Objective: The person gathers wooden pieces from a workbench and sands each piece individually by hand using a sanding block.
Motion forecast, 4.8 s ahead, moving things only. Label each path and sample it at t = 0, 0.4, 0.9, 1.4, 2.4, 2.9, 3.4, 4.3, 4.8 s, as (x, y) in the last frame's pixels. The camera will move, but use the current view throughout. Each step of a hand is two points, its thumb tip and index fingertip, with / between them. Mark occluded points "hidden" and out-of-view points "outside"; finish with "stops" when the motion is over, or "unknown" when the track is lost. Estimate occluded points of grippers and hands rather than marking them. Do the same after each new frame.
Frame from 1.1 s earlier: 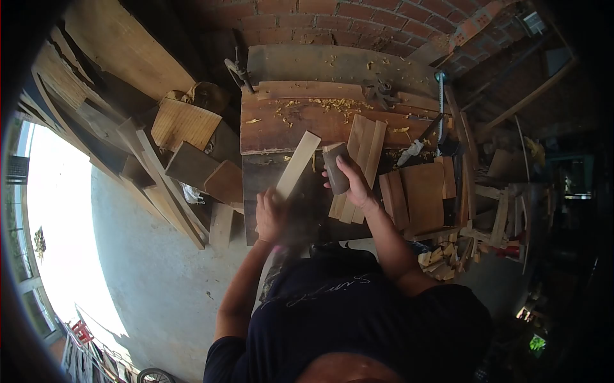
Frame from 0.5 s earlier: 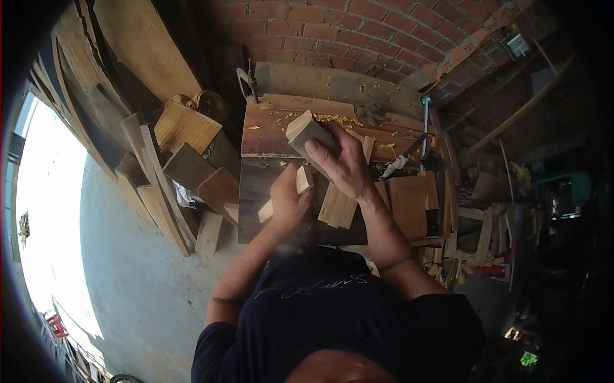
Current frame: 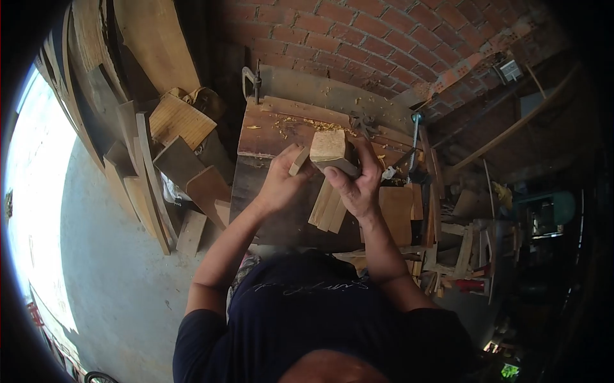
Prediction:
long pale wooden slat: (298, 165) (286, 198) (288, 190) (285, 177) (301, 171) (300, 153) stops
wooden sanding block wrapped in sandpaper: (333, 152) (333, 150) (317, 153) (331, 192) (352, 141) (342, 173) (301, 134) (301, 144) (303, 129)
left hand: (314, 169)/(314, 160) (310, 177)/(307, 173) (324, 175)/(322, 164) (251, 116)/(276, 118) (269, 198)/(283, 201) (286, 181)/(296, 181) (297, 189)/(300, 189) stops
right hand: (321, 172)/(333, 148) (316, 162)/(335, 140) (305, 171)/(327, 139) (333, 186)/(322, 184) (351, 132)/(344, 129) (345, 161)/(337, 162) (295, 138)/(306, 133) (296, 146)/(308, 140) (298, 135)/(310, 131)

